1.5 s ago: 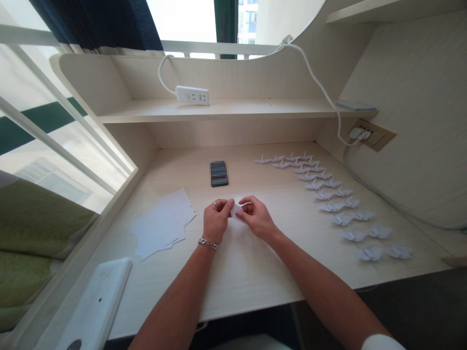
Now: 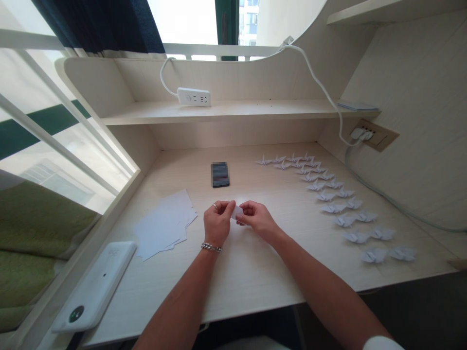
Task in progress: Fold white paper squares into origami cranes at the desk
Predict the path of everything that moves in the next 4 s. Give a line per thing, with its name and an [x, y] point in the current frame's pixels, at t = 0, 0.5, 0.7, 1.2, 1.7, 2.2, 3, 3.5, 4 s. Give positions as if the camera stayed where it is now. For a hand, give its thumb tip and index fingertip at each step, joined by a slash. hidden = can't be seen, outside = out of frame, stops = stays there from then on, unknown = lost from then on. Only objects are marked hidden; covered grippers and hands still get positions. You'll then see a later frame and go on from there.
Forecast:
right hand: [235, 217]/[239, 210] [243, 207]/[242, 204] [243, 207]/[242, 204] [244, 207]/[242, 204] [244, 206]/[242, 204] [244, 206]/[242, 204] [238, 207]/[234, 206] stops

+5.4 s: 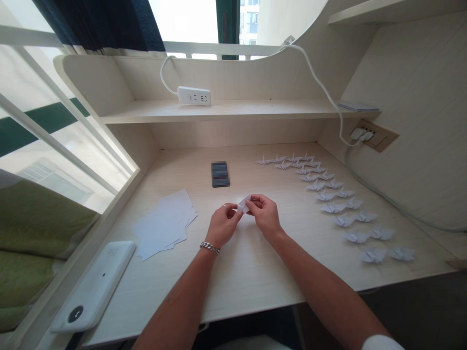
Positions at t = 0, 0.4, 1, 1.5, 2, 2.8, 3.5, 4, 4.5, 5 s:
folded white origami paper: [244, 205] [243, 203] [242, 204] [241, 204] [237, 205] [232, 203] [234, 206] [236, 210] [237, 206] [236, 205]
left hand: [243, 212]/[241, 209] [243, 211]/[242, 217] [245, 220]/[242, 227] [240, 202]/[238, 212] [238, 202]/[236, 209] [236, 201]/[235, 206] [236, 201]/[234, 208] [231, 200]/[230, 201] [238, 207]/[235, 201] [236, 205]/[233, 199]
right hand: [245, 201]/[247, 199] [240, 204]/[241, 209] [240, 199]/[243, 207] [239, 202]/[240, 208] [238, 201]/[238, 207] [235, 205]/[238, 209] [236, 207]/[239, 212] [239, 209]/[243, 214] [240, 205]/[237, 200] [239, 206]/[236, 199]

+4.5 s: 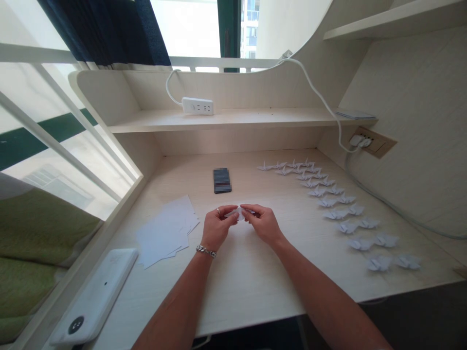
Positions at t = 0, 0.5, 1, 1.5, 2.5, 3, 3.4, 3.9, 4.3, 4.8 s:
left hand: [240, 214]/[237, 207] [239, 212]/[235, 205] [240, 215]/[240, 211] [242, 217]/[238, 213] [242, 218]/[239, 216] [243, 220]/[239, 217] [241, 219]/[239, 217] [242, 220]/[242, 219] [241, 217]/[240, 216] [242, 216]/[240, 215]

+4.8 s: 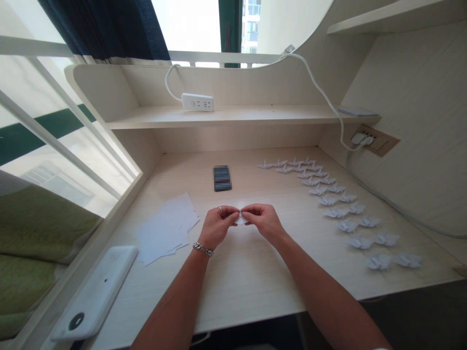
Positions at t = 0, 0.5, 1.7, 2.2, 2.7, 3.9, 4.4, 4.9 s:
left hand: [242, 214]/[240, 213] [240, 214]/[234, 210] [239, 217]/[235, 212] [241, 219]/[238, 212] [240, 219]/[238, 213] [237, 212]/[234, 204] [240, 209]/[238, 208] [240, 216]/[238, 214]

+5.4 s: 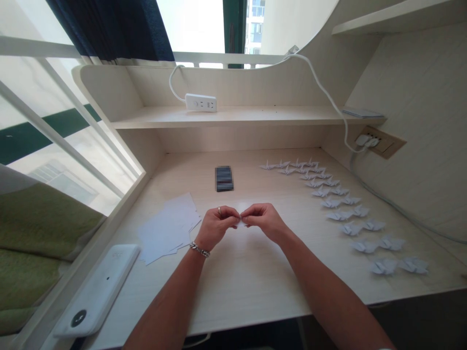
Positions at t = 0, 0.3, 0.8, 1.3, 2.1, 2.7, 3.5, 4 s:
left hand: [240, 218]/[240, 218] [241, 220]/[241, 218] [240, 216]/[237, 209] [239, 216]/[235, 210] [237, 215]/[233, 211] [238, 217]/[237, 211] [241, 221]/[241, 217] [233, 218]/[232, 212]
right hand: [243, 220]/[241, 216] [242, 217]/[241, 216] [242, 215]/[241, 212] [241, 217]/[240, 213] [243, 217]/[238, 218] [243, 218]/[242, 221] [243, 221]/[243, 225] [250, 218]/[250, 222]

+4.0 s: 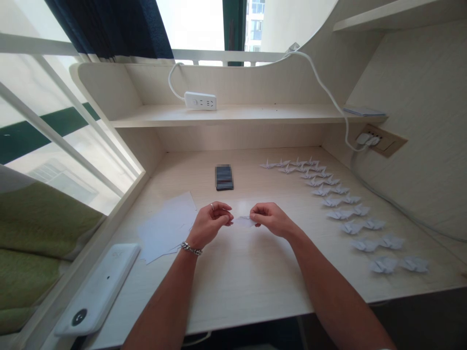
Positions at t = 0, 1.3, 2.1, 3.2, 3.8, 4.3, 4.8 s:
folded white origami paper: [244, 222] [240, 211] [237, 212] [239, 220] [243, 220] [238, 218] [237, 217]
left hand: [233, 217]/[232, 211] [239, 215]/[235, 205] [238, 213]/[235, 210] [239, 217]/[237, 216] [239, 220]/[239, 218] [238, 215]/[238, 212] [238, 214]/[233, 210]
right hand: [250, 217]/[250, 221] [238, 217]/[238, 220] [239, 214]/[238, 210] [240, 217]/[239, 215] [241, 214]/[239, 215] [239, 215]/[239, 213] [237, 214]/[240, 209]

